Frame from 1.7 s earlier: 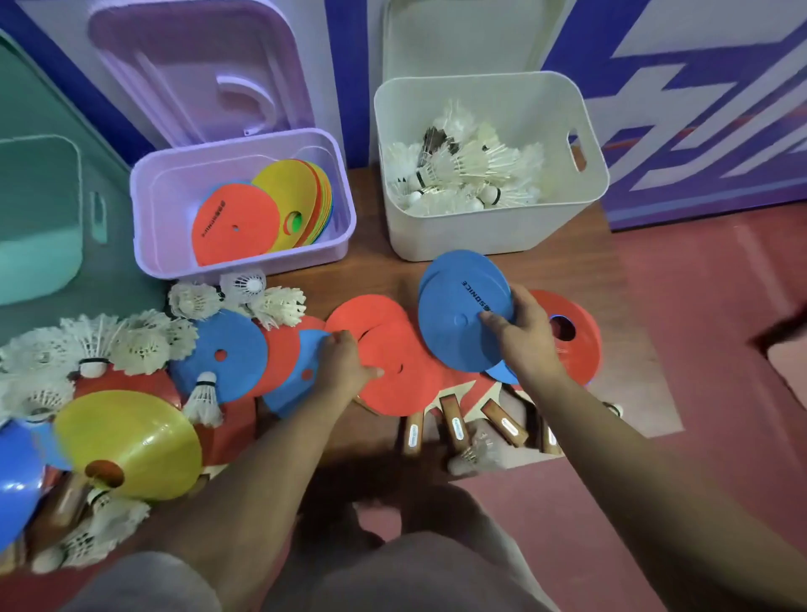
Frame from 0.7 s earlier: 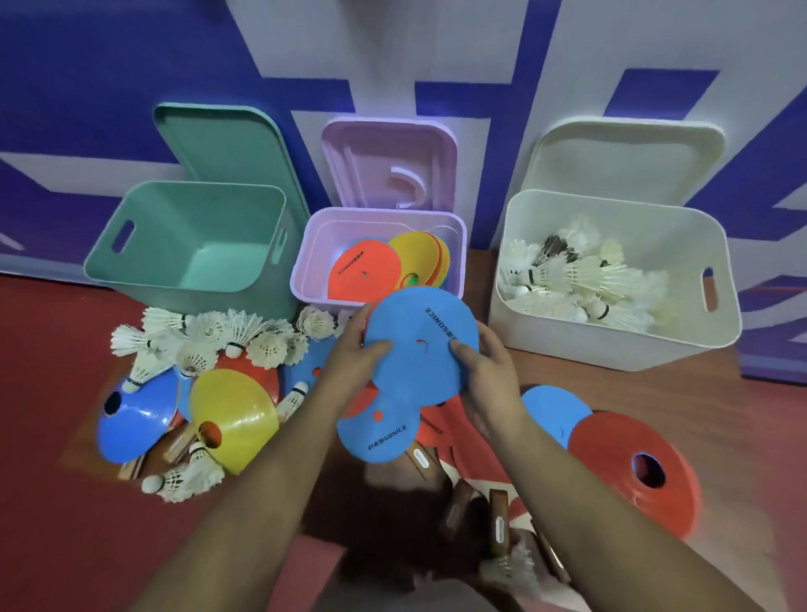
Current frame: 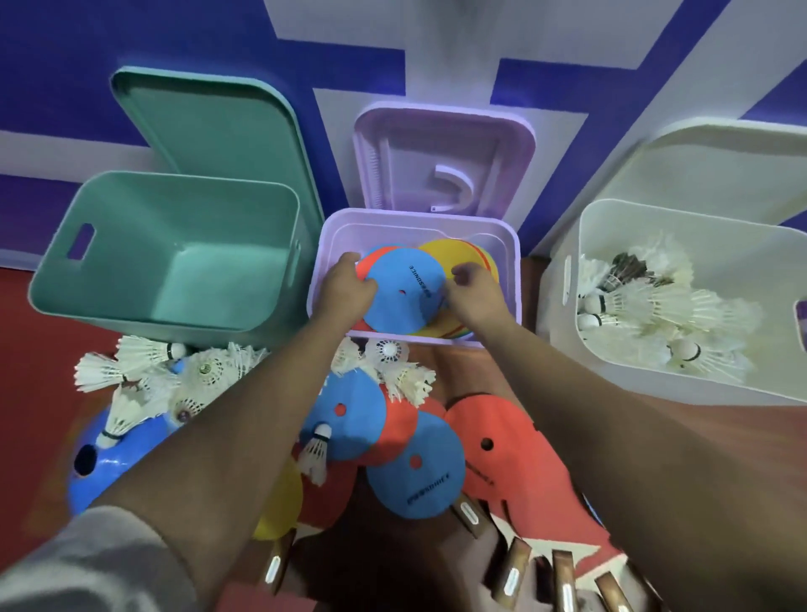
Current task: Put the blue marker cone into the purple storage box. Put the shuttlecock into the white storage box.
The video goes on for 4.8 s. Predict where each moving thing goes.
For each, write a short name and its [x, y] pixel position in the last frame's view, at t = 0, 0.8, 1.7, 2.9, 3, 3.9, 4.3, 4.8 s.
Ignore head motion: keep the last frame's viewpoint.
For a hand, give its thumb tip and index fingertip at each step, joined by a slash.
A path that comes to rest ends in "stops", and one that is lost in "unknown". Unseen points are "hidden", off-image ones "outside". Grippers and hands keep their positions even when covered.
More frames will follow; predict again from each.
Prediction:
red flat marker disc: [371, 269] [360, 284] [360, 284] hidden hidden hidden hidden hidden
white shuttlecock: [315, 454] hidden [374, 407] [664, 306] [670, 288] hidden hidden hidden
white shuttlecock: [409, 381] [409, 381] [416, 372] [711, 306] [719, 289] hidden hidden hidden
white plastic shuttlecock: [387, 352] [387, 352] [387, 352] [387, 352] [387, 352] [387, 352] [421, 369] [427, 366]
white shuttlecock: [345, 356] [345, 356] [345, 356] [345, 356] [345, 356] [345, 356] [353, 362] [363, 372]
left hand: [368, 286]/[358, 260] [354, 453]/[346, 407] [357, 403]/[358, 391] [639, 314]/[638, 290] [643, 295]/[641, 273] [357, 412]/[339, 380] [345, 375]/[342, 333] [334, 376]/[344, 356]
right hand: [446, 286]/[450, 273] [387, 414]/[394, 415] [411, 388]/[416, 399] [755, 313]/[761, 351] [755, 303]/[754, 324] [461, 411]/[473, 396] [432, 363]/[435, 378] [440, 373]/[435, 376]

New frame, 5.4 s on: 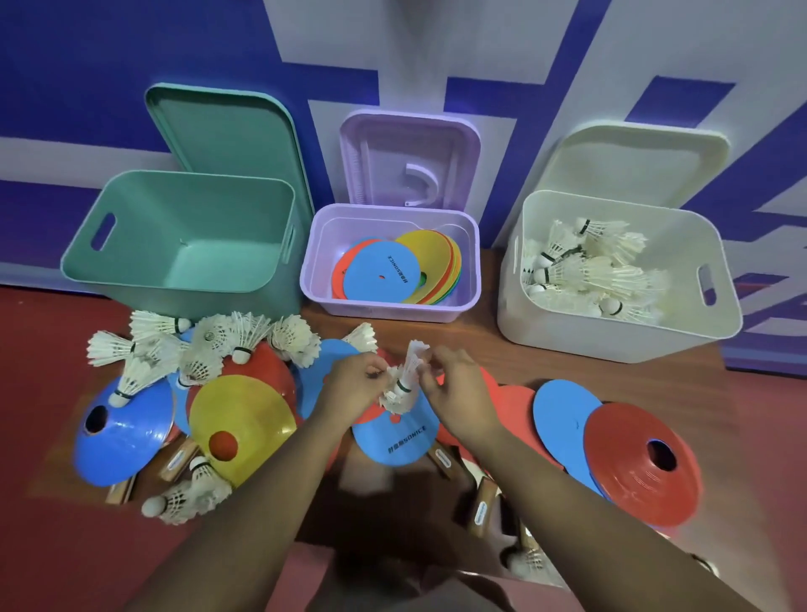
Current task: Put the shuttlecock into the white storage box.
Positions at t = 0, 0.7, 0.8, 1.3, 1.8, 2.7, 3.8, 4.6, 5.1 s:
white plastic shuttlecock: [411, 366] [412, 379] [397, 371] [330, 373] [338, 367] [551, 273] hidden hidden hidden
white shuttlecock: [395, 394] [395, 387] [380, 375] [299, 372] [316, 368] [577, 261] hidden hidden hidden
white shuttlecock: [361, 338] [361, 338] [361, 338] [359, 336] [389, 327] [616, 272] hidden hidden hidden
white shuttlecock: [199, 366] [199, 366] [199, 366] [199, 366] [199, 366] [199, 366] [199, 366] [185, 352] [177, 334]
white shuttlecock: [213, 334] [213, 334] [213, 334] [213, 334] [213, 334] [213, 334] [213, 334] [230, 328] [211, 307]
left hand: [386, 376]/[389, 373] [400, 404]/[394, 375] [392, 395]/[382, 360] [320, 385]/[312, 349] [336, 383]/[327, 344] [588, 283]/[585, 240] [209, 383]/[194, 362] [188, 357]/[184, 342] [181, 348]/[169, 312]
right hand: [426, 370]/[422, 371] [426, 373]/[423, 365] [410, 366]/[406, 356] [358, 343]/[369, 354] [405, 332]/[405, 338] [654, 280]/[646, 270] [311, 355]/[328, 348] [226, 353]/[225, 355] [231, 301]/[227, 306]

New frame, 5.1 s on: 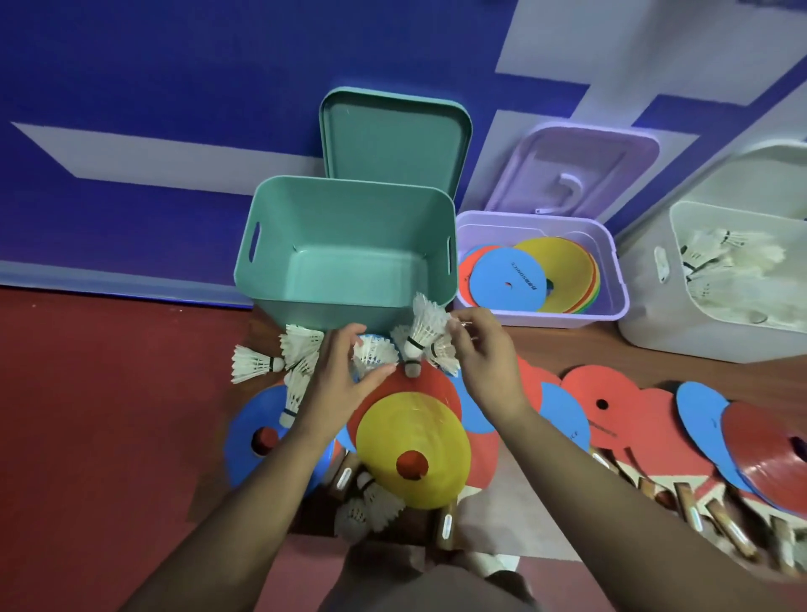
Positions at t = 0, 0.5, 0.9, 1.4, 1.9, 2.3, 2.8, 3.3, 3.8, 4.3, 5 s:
white shuttlecock: [375, 353] [412, 368] [426, 415] [373, 388] [335, 378] [309, 359] [268, 374] [246, 365] [246, 377] [365, 350] [743, 271]
white shuttlecock: [425, 327] [427, 355] [449, 388] [400, 363] [362, 357] [333, 340] [287, 346] [252, 354] [261, 361] [385, 344] [774, 268]
white shuttlecock: [255, 365] [255, 365] [255, 365] [263, 366] [248, 358] [258, 360] [263, 357] [243, 372] [243, 384] [357, 354] [717, 272]
white shuttlecock: [296, 395] [296, 395] [296, 395] [296, 395] [296, 395] [296, 395] [296, 395] [296, 395] [293, 382] [408, 338] outside
left hand: [391, 369]/[366, 331] [436, 388]/[401, 333] [367, 384]/[363, 380] [266, 385]/[264, 355] [246, 372]/[240, 364] [240, 350]/[241, 332] [260, 403]/[275, 367] [239, 402]/[247, 356] [242, 409]/[248, 359] [367, 389]/[369, 337] [749, 302]/[737, 268]
right hand: [453, 321]/[448, 326] [428, 386]/[427, 389] [446, 411]/[437, 399] [390, 382]/[391, 377] [352, 370]/[360, 375] [318, 353]/[334, 354] [271, 356]/[283, 368] [293, 389]/[320, 369] [304, 375]/[311, 380] [422, 346]/[430, 352] outside

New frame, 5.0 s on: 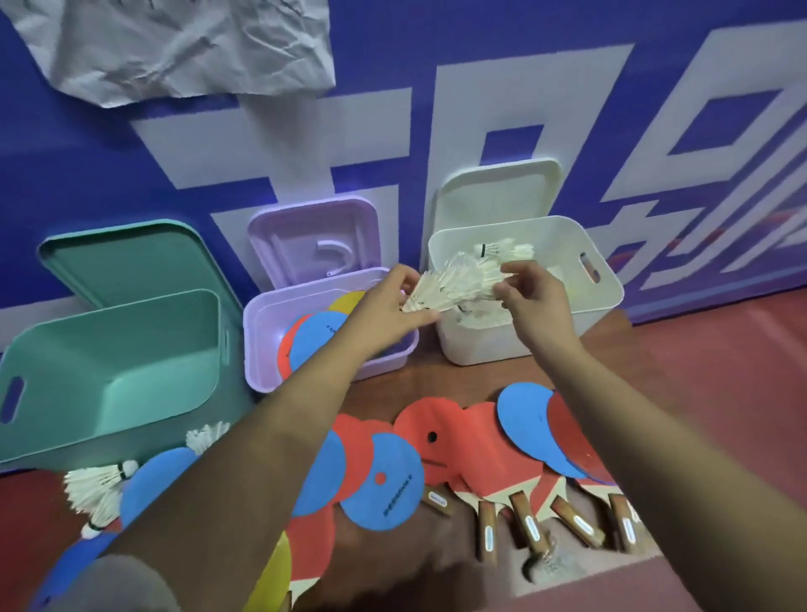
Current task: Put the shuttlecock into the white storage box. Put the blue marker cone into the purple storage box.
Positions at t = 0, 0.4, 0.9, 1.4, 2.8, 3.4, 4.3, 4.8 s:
blue flat marker disc: [320, 471] [320, 471] [320, 471] [306, 463] [302, 461] [338, 430] [369, 452] [369, 440]
blue flat marker disc: [381, 480] [381, 480] [381, 480] [380, 479] [355, 445] [386, 411] [374, 449] [371, 438]
red flat marker disc: [353, 454] [353, 454] [353, 454] [353, 454] hidden hidden [373, 422] [371, 394]
left hand: [438, 319]/[425, 291] [451, 275]/[467, 261] [369, 345]/[380, 340] [330, 507]/[326, 469] [322, 473]/[303, 449] [342, 444]/[320, 419] [343, 435]/[338, 425] [328, 436]/[325, 417]
right hand: [500, 287]/[499, 272] [506, 301]/[498, 294] [452, 383]/[447, 379] [389, 476]/[416, 466] [347, 440]/[368, 438] [379, 436]/[392, 409] [394, 455]/[394, 446] [399, 441]/[398, 420]

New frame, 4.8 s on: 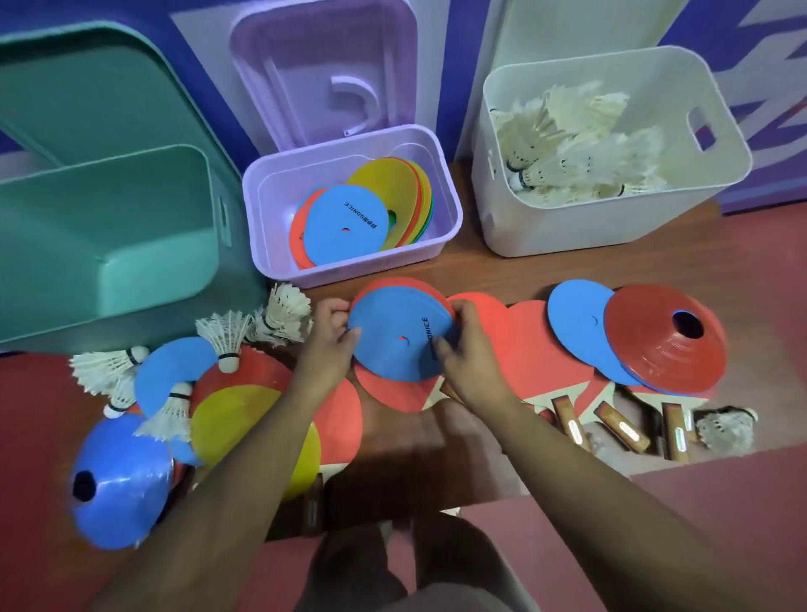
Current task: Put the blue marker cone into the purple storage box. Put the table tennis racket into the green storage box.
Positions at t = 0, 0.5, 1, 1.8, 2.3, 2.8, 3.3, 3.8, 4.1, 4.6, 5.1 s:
blue flat marker disc: [401, 337] [348, 218] hidden hidden hidden hidden hidden hidden hidden hidden hidden
blue flat marker disc: [402, 334] [354, 220] [336, 226] stops
red flat marker disc: [403, 286] [355, 158] [333, 185] stops
red table tennis racket: [401, 385] [401, 385] [401, 385] [400, 360] [381, 339] [596, 330] [640, 362] [621, 335] [582, 314] [527, 303] [332, 305]
pair of red table tennis rackets: [537, 353] [537, 353] [537, 353] [537, 353] [537, 353] [537, 353] [528, 350] [508, 343] [512, 343] [473, 322] [297, 343]
red flat marker disc: [485, 322] [485, 322] [485, 322] [485, 322] [485, 322] [485, 322] [470, 338] [473, 332] [469, 385] stops
left hand: [355, 331]/[352, 310] [298, 224]/[301, 201] [296, 218]/[301, 199] [383, 344]/[374, 341] [355, 291]/[361, 280] [492, 370]/[493, 371] [551, 378]/[495, 385] [515, 363]/[484, 353] [512, 373]/[480, 349] [461, 349]/[456, 329] [266, 300]/[255, 283]
right hand: [438, 340]/[438, 317] [396, 212]/[401, 189] [374, 214]/[369, 200] [436, 388]/[451, 368] [423, 355]/[428, 355] [619, 359]/[622, 350] [665, 385]/[664, 376] [645, 371]/[637, 362] [604, 347]/[579, 346] [557, 336]/[542, 326] [379, 322]/[370, 296]

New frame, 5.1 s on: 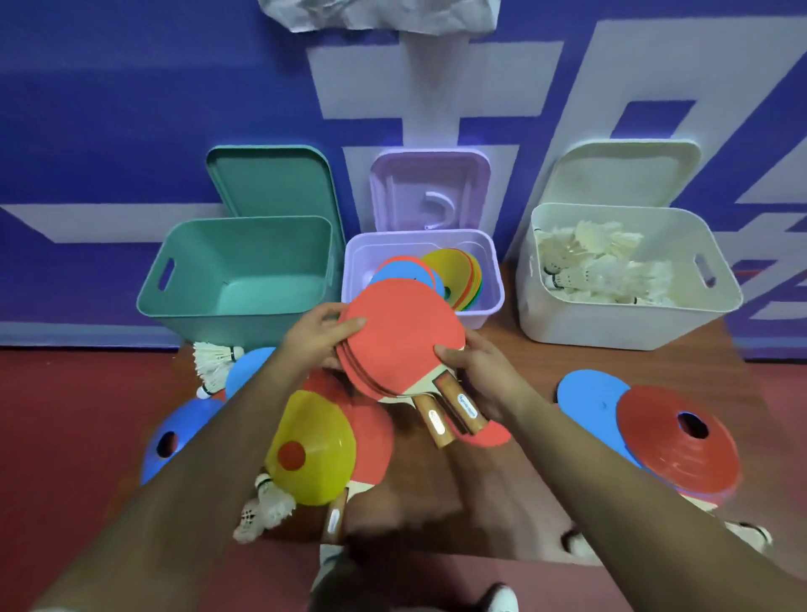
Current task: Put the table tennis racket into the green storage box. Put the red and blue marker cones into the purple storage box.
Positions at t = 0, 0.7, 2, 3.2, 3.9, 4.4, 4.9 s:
red table tennis racket: [403, 334] [246, 248] [266, 295] stops
pair of red table tennis rackets: [373, 356] [228, 273] hidden hidden hidden hidden hidden
red flat marker disc: [485, 433] hidden hidden [508, 398] [619, 401] [673, 429] [643, 381]
blue flat marker disc: [591, 400] [591, 400] [591, 400] [591, 400] [591, 400] [588, 397] [552, 366]
left hand: [363, 319]/[355, 309] [203, 251]/[207, 254] [249, 268]/[250, 264] [478, 411]/[460, 408] [556, 390]/[561, 388] [580, 396]/[562, 385] [540, 355]/[548, 347]
right hand: [435, 352]/[431, 335] [271, 283]/[286, 260] [297, 267]/[312, 237] [522, 443]/[531, 438] [619, 417]/[624, 412] [673, 453]/[677, 450] [639, 405]/[633, 394]

